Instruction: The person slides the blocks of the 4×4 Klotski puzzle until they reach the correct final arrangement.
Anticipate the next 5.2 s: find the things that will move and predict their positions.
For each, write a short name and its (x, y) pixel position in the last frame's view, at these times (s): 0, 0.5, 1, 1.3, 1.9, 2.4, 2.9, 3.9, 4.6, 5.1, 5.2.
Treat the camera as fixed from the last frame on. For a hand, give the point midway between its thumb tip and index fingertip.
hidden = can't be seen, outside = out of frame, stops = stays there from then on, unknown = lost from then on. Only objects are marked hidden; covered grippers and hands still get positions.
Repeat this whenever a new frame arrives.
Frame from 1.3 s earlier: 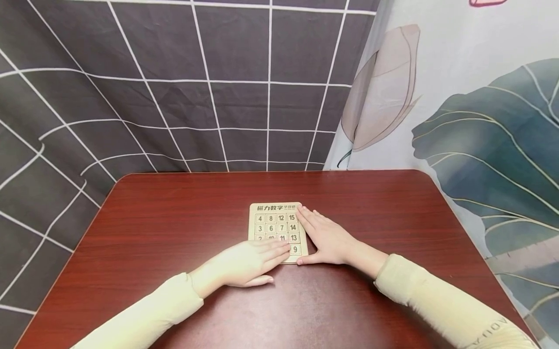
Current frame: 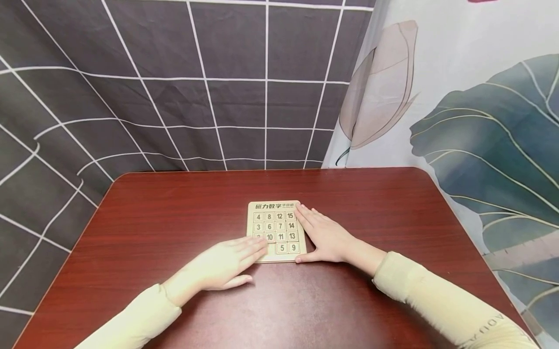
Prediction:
wooden tile number 2: (259, 236) (259, 236) (259, 236) (258, 237) (258, 250) stops
wooden tile number 3: (259, 227) (259, 227) (259, 227) (259, 227) (259, 227) (259, 227) (259, 229) (259, 238) (259, 238) hidden hidden
left hand: (264, 266) (254, 269) (263, 267) (255, 258) (254, 266) (253, 241) (256, 248) (259, 227) (257, 237) (270, 229) (269, 229)

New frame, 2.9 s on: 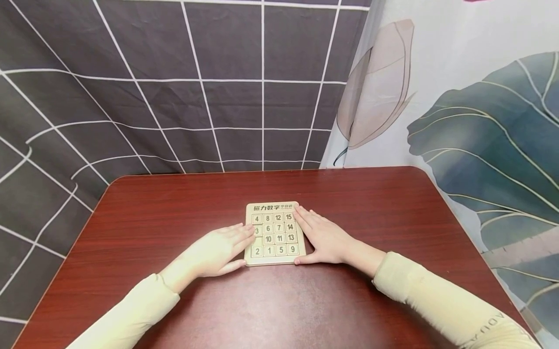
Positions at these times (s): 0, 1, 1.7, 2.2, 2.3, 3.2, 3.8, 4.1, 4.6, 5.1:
wooden tile number 12: (279, 218) (279, 218) (279, 218) (279, 218) (279, 218) (277, 217) (267, 218) hidden hidden hidden
left hand: (254, 250) (257, 229) (256, 239) (268, 231) (267, 231) (276, 228) (269, 229) (281, 225) (284, 230) (285, 235)

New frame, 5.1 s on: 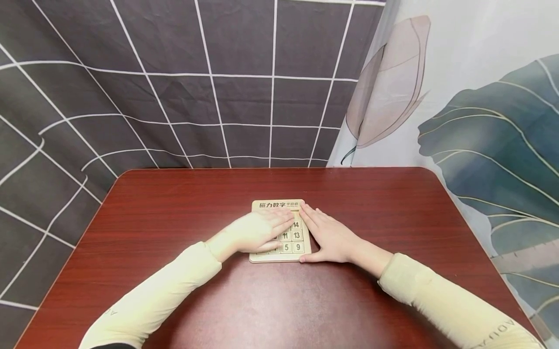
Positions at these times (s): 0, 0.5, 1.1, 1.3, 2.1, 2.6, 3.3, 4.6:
wooden tile number 9: (298, 247) (298, 247) (298, 247) (298, 247) (298, 247) (297, 243) (297, 235) (297, 235)
left hand: (291, 233) (294, 232) (295, 238) (295, 248) (294, 243) (294, 260) (292, 247) (279, 261)

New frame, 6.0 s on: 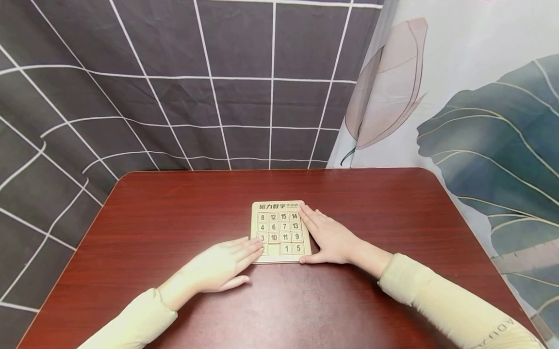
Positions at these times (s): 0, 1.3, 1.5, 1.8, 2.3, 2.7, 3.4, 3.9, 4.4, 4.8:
wooden tile number 2: (263, 249) (275, 249) stops
wooden tile number 3: (262, 238) (262, 239) (262, 244) (262, 250) stops
left hand: (260, 266) (259, 255) (259, 261) (259, 263) (260, 240) (259, 249) (261, 235) (262, 235) (263, 239) (273, 229)

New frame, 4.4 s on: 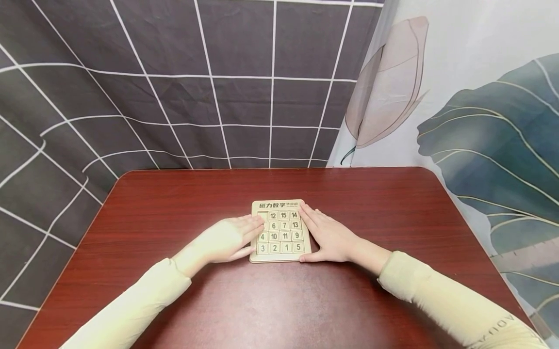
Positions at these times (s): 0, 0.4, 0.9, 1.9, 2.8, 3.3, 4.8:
left hand: (263, 238) (274, 228) (266, 228) (275, 228) unknown

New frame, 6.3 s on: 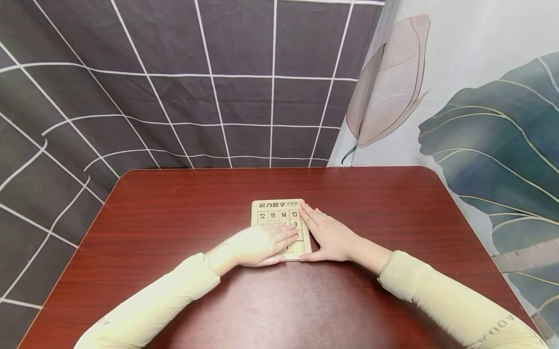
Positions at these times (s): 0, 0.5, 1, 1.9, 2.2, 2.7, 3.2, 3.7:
wooden tile number 1: hidden (287, 247) (295, 247) stops
left hand: (295, 250) (286, 257) (291, 259) (271, 263) (278, 264) (272, 262) (260, 265) (270, 259)

